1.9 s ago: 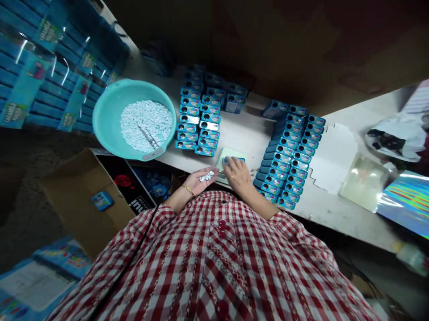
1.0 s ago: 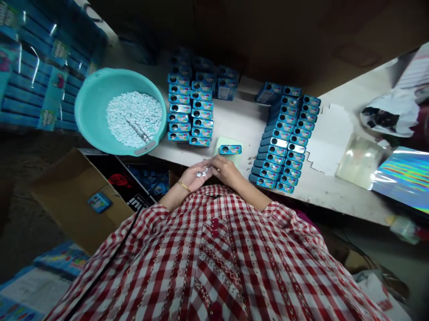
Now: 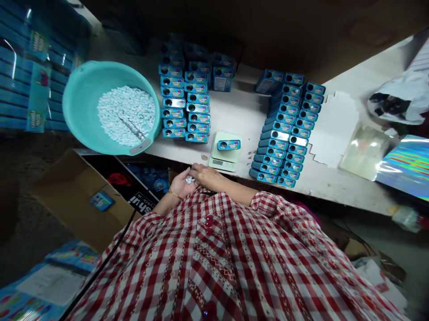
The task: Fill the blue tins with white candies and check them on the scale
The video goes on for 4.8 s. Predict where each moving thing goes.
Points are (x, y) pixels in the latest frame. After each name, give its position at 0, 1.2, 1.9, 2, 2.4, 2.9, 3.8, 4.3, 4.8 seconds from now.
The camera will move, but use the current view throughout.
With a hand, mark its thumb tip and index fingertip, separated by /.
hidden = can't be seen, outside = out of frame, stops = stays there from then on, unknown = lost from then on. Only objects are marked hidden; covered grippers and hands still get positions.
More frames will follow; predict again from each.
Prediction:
handful of white candies: (190, 179) (200, 165) (190, 181) (191, 179) (194, 172) (195, 177) hidden hidden hidden
left hand: (191, 168)/(198, 165) (202, 158)/(208, 155) (193, 168)/(202, 165) (194, 166)/(202, 164) (196, 160)/(204, 158) (193, 161)/(208, 159) (177, 142)/(188, 140) (150, 116)/(141, 110) (136, 110)/(138, 111)
right hand: (194, 177)/(189, 175) (220, 152)/(214, 149) (193, 181)/(190, 181) (197, 177)/(194, 177) (226, 148)/(221, 146) (199, 178)/(194, 177) (223, 148)/(220, 148) (234, 152)/(230, 152) (240, 165)/(237, 164)

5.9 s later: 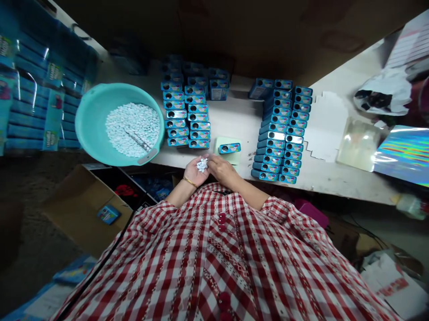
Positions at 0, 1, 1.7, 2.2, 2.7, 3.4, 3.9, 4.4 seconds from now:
blue candy tin: (229, 148) (229, 148) (226, 129) (217, 94) stops
blue candy tin: (261, 87) (261, 87) (261, 87) (259, 87) (238, 128) (229, 149) stops
handful of white candies: (202, 165) (195, 169) (192, 169) (186, 171) (196, 168) (193, 185) (195, 183) (207, 165)
left hand: (201, 157)/(208, 152) (193, 163)/(197, 157) (191, 162)/(195, 154) (185, 166)/(189, 157) (196, 162)/(201, 155) (195, 179)/(200, 169) (197, 175)/(203, 167) (208, 158)/(214, 153)
right hand: (208, 167)/(206, 167) (251, 148)/(248, 145) (232, 132)/(228, 123) (254, 93)/(253, 80) (243, 131)/(240, 119) (199, 181)/(196, 180) (201, 181)/(198, 181) (225, 151)/(220, 149)

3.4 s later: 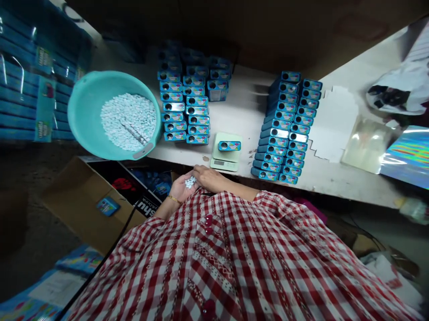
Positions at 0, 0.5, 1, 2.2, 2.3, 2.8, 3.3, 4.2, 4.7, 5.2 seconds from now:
blue candy tin: (229, 146) (229, 146) (229, 146) (225, 126) (223, 106) (219, 96) stops
blue candy tin: (266, 175) (266, 175) (266, 175) hidden hidden (266, 173) (247, 165) (230, 148) stops
handful of white candies: (190, 182) (192, 180) (205, 162) (184, 165) (183, 163) (194, 161) (204, 165) (189, 187) (197, 175) (196, 179)
left hand: (192, 175)/(198, 165) (194, 172)/(200, 163) (206, 155)/(213, 149) (184, 160)/(189, 150) (183, 159)/(187, 149) (195, 156)/(200, 147) (206, 161)/(211, 153) (194, 180)/(199, 168) (200, 169)/(207, 159) (196, 164)/(207, 160)
right hand: (196, 178)/(193, 176) (198, 178)/(195, 178) (224, 148)/(219, 146) (230, 130)/(228, 121) (227, 114)/(224, 104) (267, 169)/(267, 164) (252, 170)/(247, 169) (197, 182)/(194, 181) (225, 151)/(220, 149) (198, 181)/(194, 176)

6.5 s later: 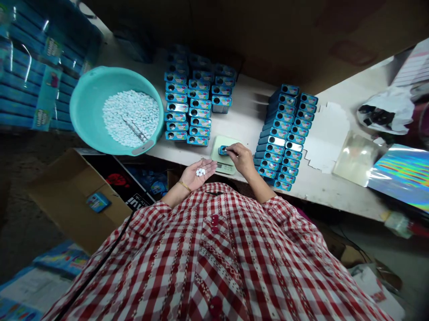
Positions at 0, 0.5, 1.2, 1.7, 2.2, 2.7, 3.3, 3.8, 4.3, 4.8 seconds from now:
blue candy tin: (228, 151) (228, 151) (228, 145) (220, 111) stops
blue candy tin: (267, 173) hidden hidden hidden (252, 169) (228, 150) stops
handful of white candies: (200, 171) (193, 174) (194, 170) (188, 166) (200, 168) (196, 172) (191, 179) (199, 171) hidden hidden
left hand: (202, 161)/(211, 158) (194, 164)/(202, 160) (197, 159)/(200, 160) (190, 159)/(193, 159) (203, 160)/(206, 161) (195, 163)/(205, 159) (194, 168)/(201, 164) (199, 162)/(208, 160) (195, 163)/(208, 161) (194, 155)/(204, 152)
right hand: (228, 151)/(224, 151) (238, 147)/(236, 146) (232, 150)/(230, 140) (244, 133)/(242, 127) (255, 173)/(251, 172) (204, 170)/(200, 165) (195, 179)/(192, 178) (224, 152)/(220, 150) (198, 179)/(193, 177) (213, 162)/(209, 162)

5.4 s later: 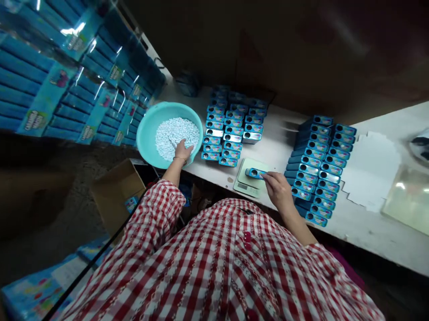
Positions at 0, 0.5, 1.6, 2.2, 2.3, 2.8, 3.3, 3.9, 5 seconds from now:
blue candy tin: (257, 174) (257, 174) (257, 174) (257, 174) (257, 174) (257, 174) (260, 175) (258, 174) (252, 144)
handful of white candies: hidden (188, 149) (225, 192) (231, 185) (229, 186) (220, 186) (226, 186) (234, 189) (211, 183)
left hand: (194, 147)/(189, 140) (191, 141)/(190, 146) (228, 182)/(235, 180) (233, 177)/(239, 174) (231, 178)/(236, 176) (223, 179)/(227, 174) (229, 182)/(233, 177) (239, 187)/(245, 177) (214, 177)/(216, 172)
right hand: (266, 181)/(259, 175) (272, 194)/(266, 189) (229, 193)/(225, 192) (255, 175)/(250, 173) (260, 175)/(255, 173) (268, 181)/(271, 170) (256, 182)/(256, 171) (257, 177)/(252, 175) (258, 151)/(256, 142)

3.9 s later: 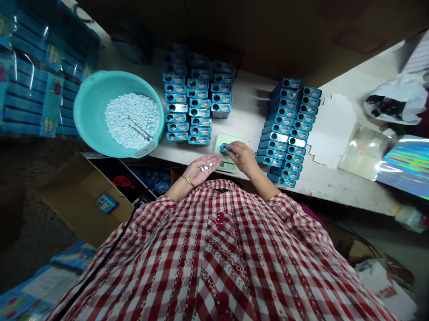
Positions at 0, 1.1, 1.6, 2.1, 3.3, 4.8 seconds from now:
blue candy tin: (229, 148) (221, 117) stops
blue candy tin: (271, 161) hidden (265, 161) (245, 153) stops
handful of white candies: (206, 167) (182, 165) hidden hidden (212, 167) (234, 152)
left hand: (211, 164)/(217, 153) (184, 158)/(185, 152) (209, 162)/(209, 156) (221, 159)/(220, 153) (214, 160)/(219, 158) (236, 153)/(237, 145)
right hand: (228, 152)/(223, 150) (229, 124)/(226, 114) (266, 168)/(266, 163) (248, 157)/(245, 157) (259, 153)/(254, 149) (246, 152)/(240, 147)

